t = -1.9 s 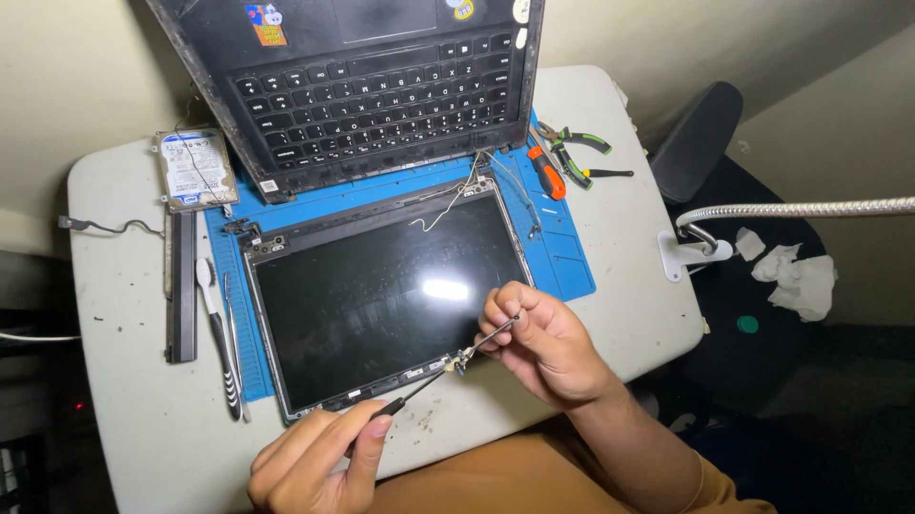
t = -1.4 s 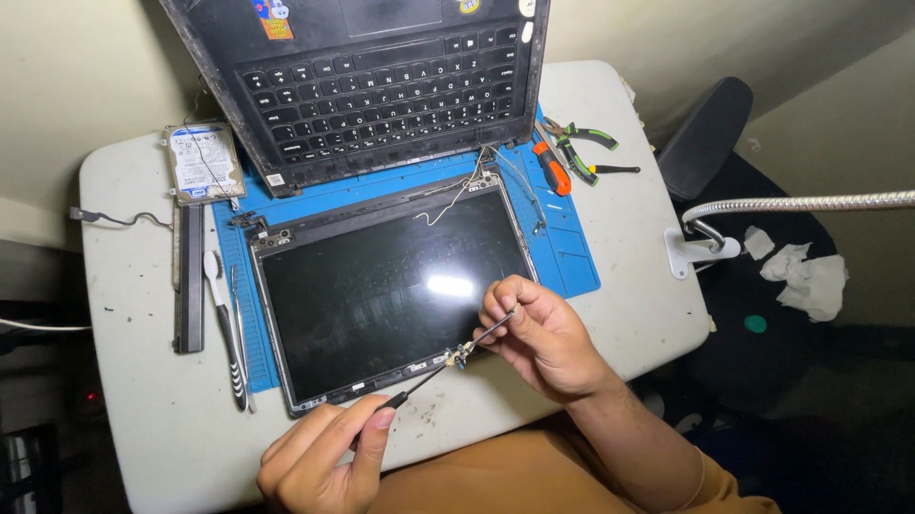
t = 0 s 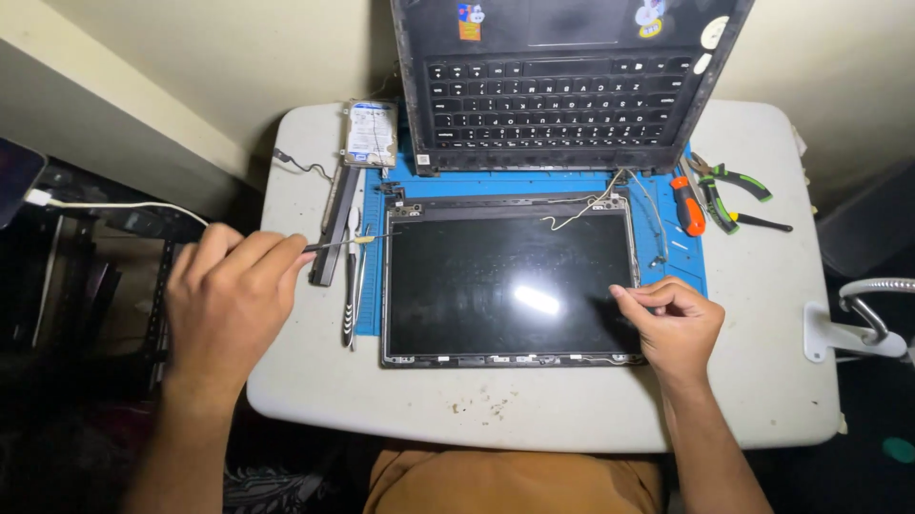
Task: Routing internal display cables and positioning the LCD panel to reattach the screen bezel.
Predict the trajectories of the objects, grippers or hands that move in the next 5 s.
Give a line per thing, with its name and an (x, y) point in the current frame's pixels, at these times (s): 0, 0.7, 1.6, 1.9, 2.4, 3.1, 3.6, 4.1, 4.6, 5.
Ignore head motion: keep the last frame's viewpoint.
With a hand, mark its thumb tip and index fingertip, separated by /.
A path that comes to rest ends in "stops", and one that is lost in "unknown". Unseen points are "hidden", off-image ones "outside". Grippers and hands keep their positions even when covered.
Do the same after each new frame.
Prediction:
black-handled precision screwdriver: (317, 247) (357, 197) (387, 196) (390, 193) (395, 189) stops
left hand: (307, 249)/(302, 246) (336, 178)/(346, 193) (372, 170)/(375, 186) (377, 168)/(372, 187) (375, 156)/(367, 173) (373, 153)/(379, 176) (356, 152)/(362, 174) (377, 156)/(370, 176) (402, 172)/(389, 181) (392, 184)/(357, 175)
right hand: (616, 288)/(633, 306) (628, 285)/(646, 294) (642, 287)/(638, 313) (670, 279)/(679, 264) (611, 291)/(614, 277) (605, 293)/(608, 282) (604, 292)/(608, 283) (605, 292)/(608, 283) (603, 289)/(608, 284) (640, 291)/(646, 274)

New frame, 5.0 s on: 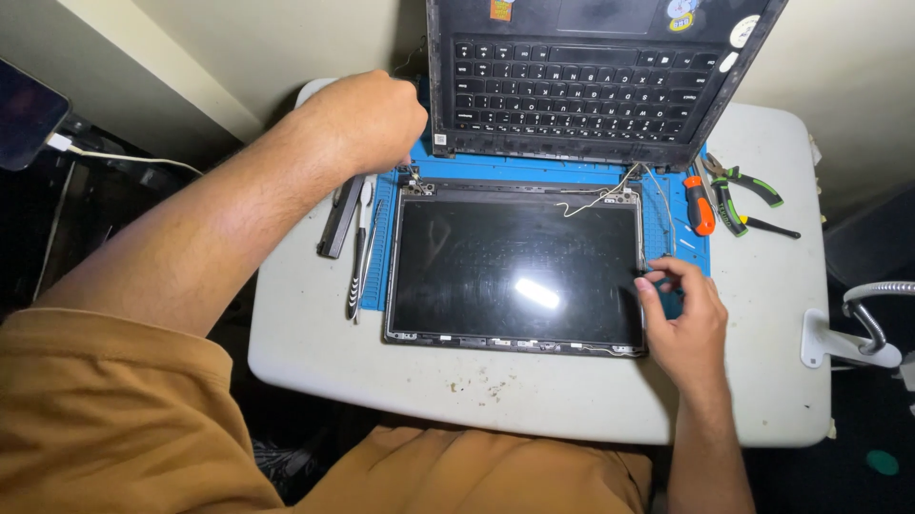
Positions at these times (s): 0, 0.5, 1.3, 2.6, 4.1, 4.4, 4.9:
black-handled precision screwdriver: (412, 168) (414, 172) (411, 160) (446, 244) (483, 312) (500, 293) (603, 190)
left hand: (407, 161)/(372, 149) (375, 124)/(371, 156) (390, 144)/(387, 155) (439, 254)/(425, 245) (475, 315)/(462, 319) (494, 293)/(483, 297) (597, 186)/(576, 183)
right hand: (644, 283)/(650, 267) (704, 265)/(708, 254) (694, 258)/(698, 258) (607, 300)/(621, 285) (588, 313)/(610, 314) (592, 307)/(622, 281) (613, 264)/(629, 233)

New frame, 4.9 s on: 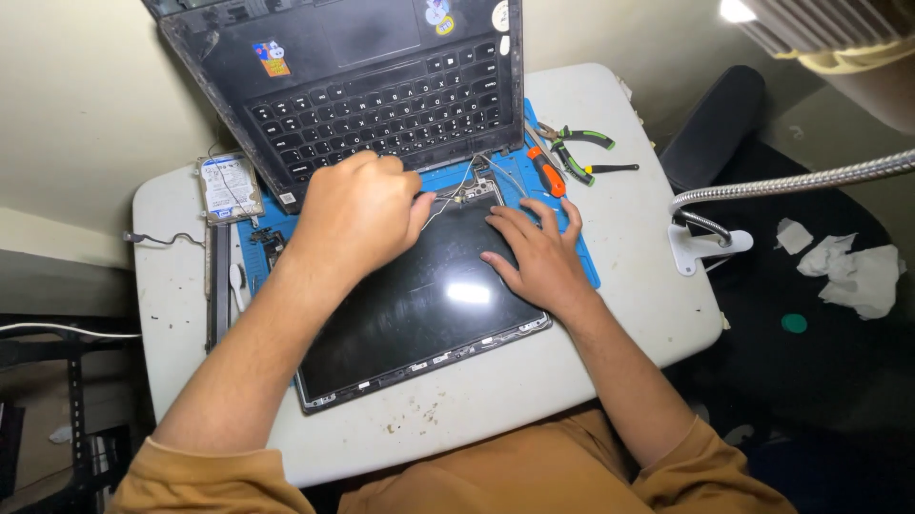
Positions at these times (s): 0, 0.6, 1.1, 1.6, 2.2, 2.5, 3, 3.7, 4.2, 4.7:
black-handled precision screwdriver: (433, 197) (448, 190) (450, 187) (452, 184) (466, 178) (473, 175) hidden hidden (468, 173) (463, 180)
left hand: (424, 196)/(408, 199) (435, 160)/(421, 168) (440, 156)/(421, 165) (444, 155)/(425, 165) (455, 156)/(441, 166) (484, 134)/(476, 150) (496, 176)/(470, 146) (500, 178)/(459, 146) (470, 132)/(458, 147) (478, 134)/(468, 154)

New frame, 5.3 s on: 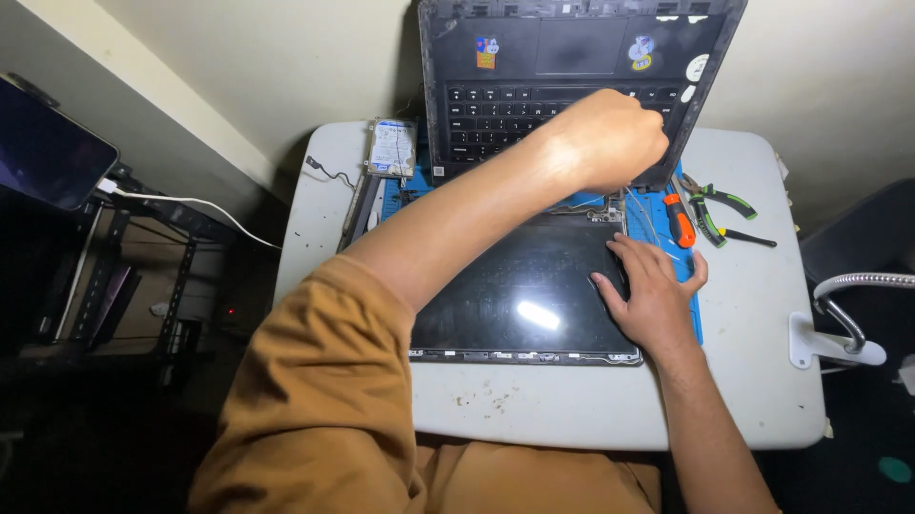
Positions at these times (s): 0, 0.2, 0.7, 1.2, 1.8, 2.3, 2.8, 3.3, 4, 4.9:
black-handled precision screwdriver: (624, 201) (626, 202) (680, 288) (689, 286) (681, 277) (677, 270) hidden hidden hidden (675, 280)
black plastic screen bezel: (565, 93) (565, 93) (565, 93) (565, 93) (565, 93) (565, 93) (565, 93) (551, 94) (757, 62) (457, 310)
left hand: (622, 148)/(622, 163) (602, 203)/(606, 196) (554, 346)/(556, 324) (506, 339)/(505, 324) (499, 342)/(499, 326) (498, 343)/(497, 329) (458, 325)/(457, 337) (450, 325)/(445, 317) (448, 327)/(443, 319) (337, 379)/(320, 349)
right hand: (598, 275)/(610, 247) (596, 288)/(605, 249) (680, 304)/(657, 288) (688, 300)/(694, 290) (681, 291)/(685, 282) (678, 286)/(683, 271) (708, 204)/(685, 192) (690, 122)/(698, 111) (744, 117)/(736, 100) (608, 308)/(602, 298)

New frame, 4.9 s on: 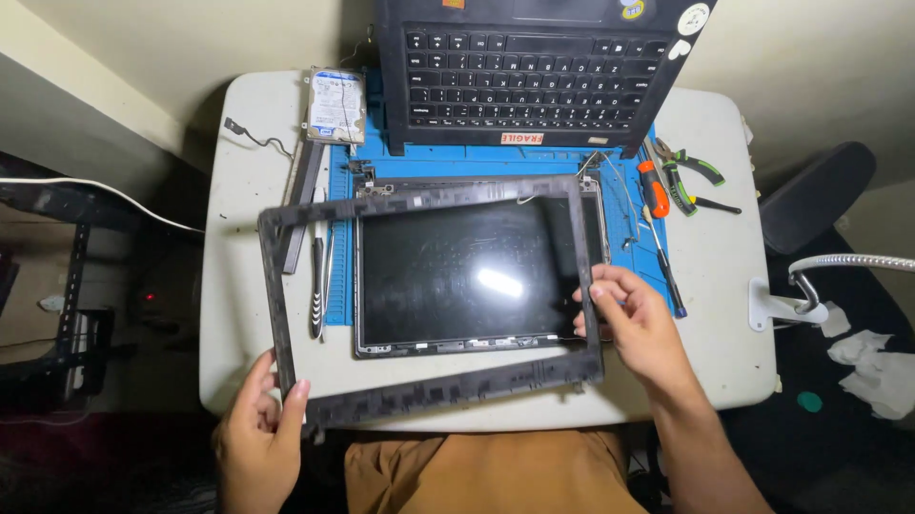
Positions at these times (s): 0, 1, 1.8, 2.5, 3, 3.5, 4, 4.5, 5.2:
black plastic screen bezel: (433, 300) (491, 266) (499, 266) stops
black and white toothbrush: (317, 277) (317, 262) (344, 341) (360, 300) (359, 296) (355, 272) (354, 251) (351, 243) (345, 260)
left hand: (299, 388)/(274, 354) (315, 305)/(301, 294) (343, 393)/(338, 379) (374, 352)/(361, 310) (365, 353)/(359, 302) (351, 324)/(355, 279) (352, 300)/(357, 258) (349, 289)/(356, 249) (338, 312)/(349, 273)
right hand: (594, 289)/(586, 277) (509, 315)/(514, 279) (396, 383)/(401, 266) (390, 371)/(375, 244) (385, 367)/(379, 246) (385, 366)/(382, 240) stops

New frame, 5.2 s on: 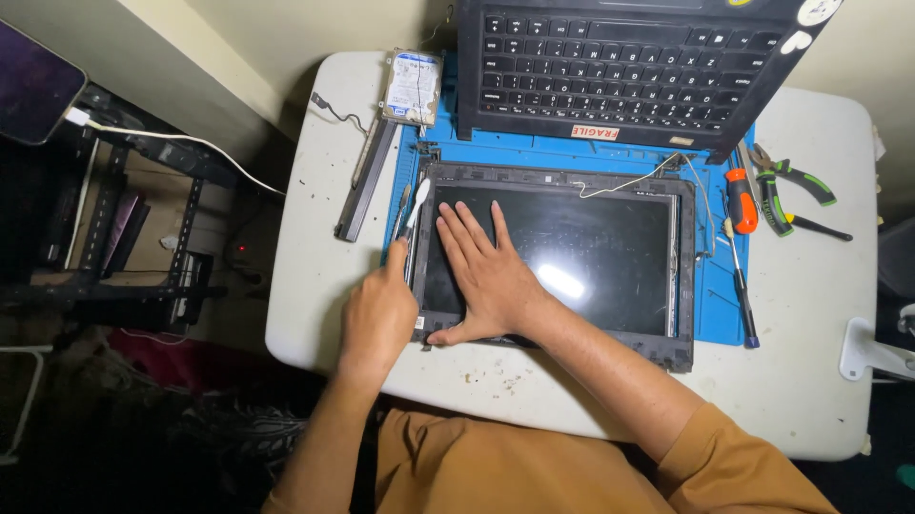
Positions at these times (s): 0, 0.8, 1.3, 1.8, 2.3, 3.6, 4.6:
black and white toothbrush: (403, 237) (425, 207) (412, 210) (409, 209) (443, 215) (521, 196) (430, 216)
left hand: (389, 285)/(404, 250) (427, 257)/(430, 218) (398, 251)/(411, 219) (396, 254)/(406, 220) (435, 234)/(437, 210) (504, 202)/(502, 203) (411, 240)/(415, 224)
right hand: (425, 344)/(440, 223) (435, 288)/(479, 185) (455, 302)/(485, 187) (456, 300)/(484, 187) (478, 306)/(495, 187) (561, 268)/(620, 198) (560, 266)/(618, 197)

